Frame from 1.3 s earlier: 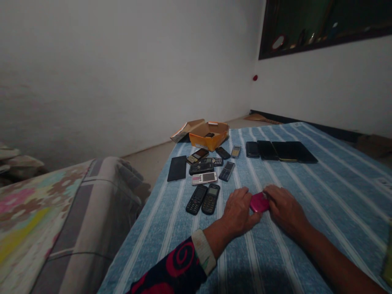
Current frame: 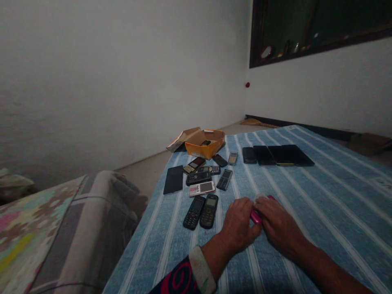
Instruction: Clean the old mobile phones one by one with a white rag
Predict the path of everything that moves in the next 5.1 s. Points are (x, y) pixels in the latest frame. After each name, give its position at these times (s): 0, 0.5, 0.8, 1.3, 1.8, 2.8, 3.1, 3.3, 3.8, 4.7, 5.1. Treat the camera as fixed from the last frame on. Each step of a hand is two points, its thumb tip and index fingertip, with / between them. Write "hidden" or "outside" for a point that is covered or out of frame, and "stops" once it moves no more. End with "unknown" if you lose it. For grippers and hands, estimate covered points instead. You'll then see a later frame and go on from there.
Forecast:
white rag: (255, 205) (255, 206) (261, 204) (258, 203) (258, 203) (263, 202) (258, 202) (259, 202) stops
black bar phone: (199, 177) (199, 177) (199, 177) (199, 177) (199, 177) (199, 177) (199, 177) (199, 177) (199, 177) (196, 171) (189, 172)
left hand: (261, 224)/(257, 212) (261, 225)/(258, 213) (261, 226)/(258, 215) (261, 224)/(259, 215) (242, 205)/(241, 201) (266, 235)/(256, 220) (263, 232)/(257, 219) (260, 227)/(257, 217) (260, 225)/(254, 216) (196, 176)/(193, 174) (189, 176)/(187, 176)

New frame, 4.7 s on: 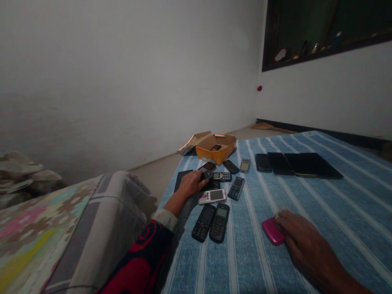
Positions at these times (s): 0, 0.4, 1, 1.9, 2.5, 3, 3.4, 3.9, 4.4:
pink mobile phone: (274, 230) (275, 231) (275, 231) (286, 225) (281, 228) (277, 229) (279, 223) (280, 226) (276, 231)
white rag: (278, 216) (279, 217) (278, 217) (274, 215) (287, 213) (276, 215) (275, 215) (288, 212) (274, 214)
black bar phone: (206, 176) (200, 177) (220, 172) stops
left hand: (206, 181)/(204, 179) (199, 181)/(197, 181) (221, 178)/(221, 174) (279, 261)/(273, 229) (278, 249)/(273, 230) (280, 246)/(272, 227) (279, 239)/(271, 227) (280, 245)/(270, 227) (276, 243)/(274, 220)
right hand: (288, 233)/(275, 222) (288, 234)/(275, 222) (288, 234)/(277, 223) (282, 239)/(269, 225) (293, 225)/(284, 215) (285, 233)/(274, 221) (285, 235)/(273, 222) (294, 219)/(284, 211) (283, 229)/(271, 220)

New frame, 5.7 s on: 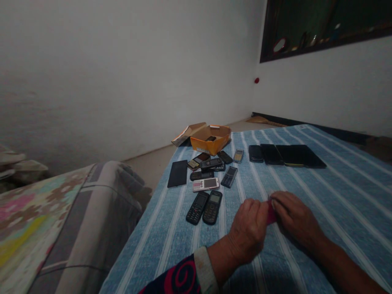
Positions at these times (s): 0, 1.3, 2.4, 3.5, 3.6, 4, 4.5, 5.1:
white rag: (271, 201) (278, 205) (262, 199) (275, 205) (277, 207) (271, 204) (264, 198) (272, 203)
right hand: (274, 203)/(269, 201) (278, 198)/(274, 197) (268, 211)/(258, 204) (276, 201)/(270, 199) (277, 199)/(271, 197) (274, 204)/(267, 198) (270, 211)/(259, 204) (276, 191)/(271, 188)

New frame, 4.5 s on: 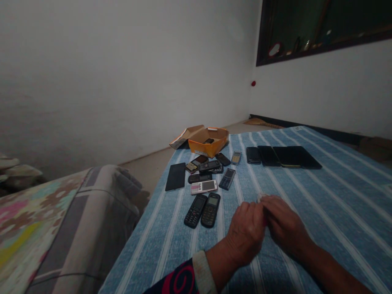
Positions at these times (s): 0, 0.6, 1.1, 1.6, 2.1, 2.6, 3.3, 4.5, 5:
white rag: (262, 199) (270, 205) (255, 201) (260, 205) (264, 208) (269, 205) (275, 213) (261, 217) (261, 218)
left hand: (263, 221)/(266, 215) (263, 222)/(266, 215) (259, 222)/(264, 221) (260, 222)/(264, 220) (258, 222)/(264, 218) (257, 223)/(262, 218) (263, 230)/(260, 218) (251, 211)/(254, 215) (254, 215)/(258, 214)
right hand: (268, 212)/(257, 205) (274, 192)/(268, 190) (261, 202)/(253, 200) (261, 212)/(255, 212) (267, 206)/(260, 206) (271, 202)/(264, 202) (278, 195)/(271, 190) (259, 208)/(254, 208) (260, 208)/(254, 210)

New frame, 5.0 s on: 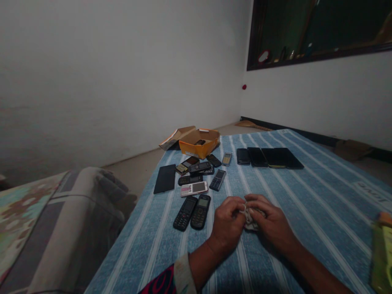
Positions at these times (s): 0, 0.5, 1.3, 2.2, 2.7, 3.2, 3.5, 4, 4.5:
pink mobile phone: hidden hidden (241, 215) (247, 208) (251, 203) (253, 203) (251, 205) (247, 214) (251, 212)
white rag: (250, 218) (254, 219) (255, 221) (256, 220) (256, 221) (256, 222) (254, 222) (257, 213) (259, 200)
left hand: (243, 216)/(247, 215) (251, 215)/(246, 213) (253, 223)/(250, 212) (247, 215)/(244, 213) (248, 215)/(245, 213) (245, 214)/(249, 211) (240, 211)/(240, 211) (247, 216)/(253, 212) (250, 230)/(240, 210)
right hand: (248, 209)/(243, 211) (248, 213)/(244, 198) (249, 213)/(248, 210) (256, 213)/(247, 209) (256, 218)/(248, 210) (258, 220)/(250, 212) (254, 222)/(251, 218) (252, 209)/(251, 204) (263, 204)/(254, 198)

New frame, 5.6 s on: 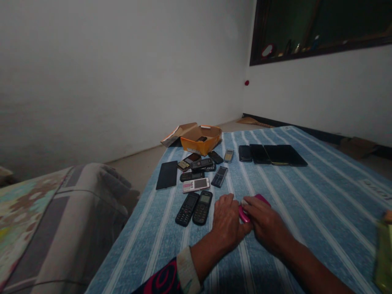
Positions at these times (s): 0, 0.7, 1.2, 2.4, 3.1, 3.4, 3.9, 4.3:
white rag: (244, 206) (248, 210) (254, 206) (244, 202) (249, 203) (257, 201) (258, 202) (252, 205)
right hand: (252, 213)/(240, 209) (257, 220)/(243, 214) (262, 215)/(249, 208) (248, 208)/(238, 204) (256, 211)/(244, 204) (264, 212)/(252, 202) (264, 212)/(253, 204) (256, 219)/(245, 212)

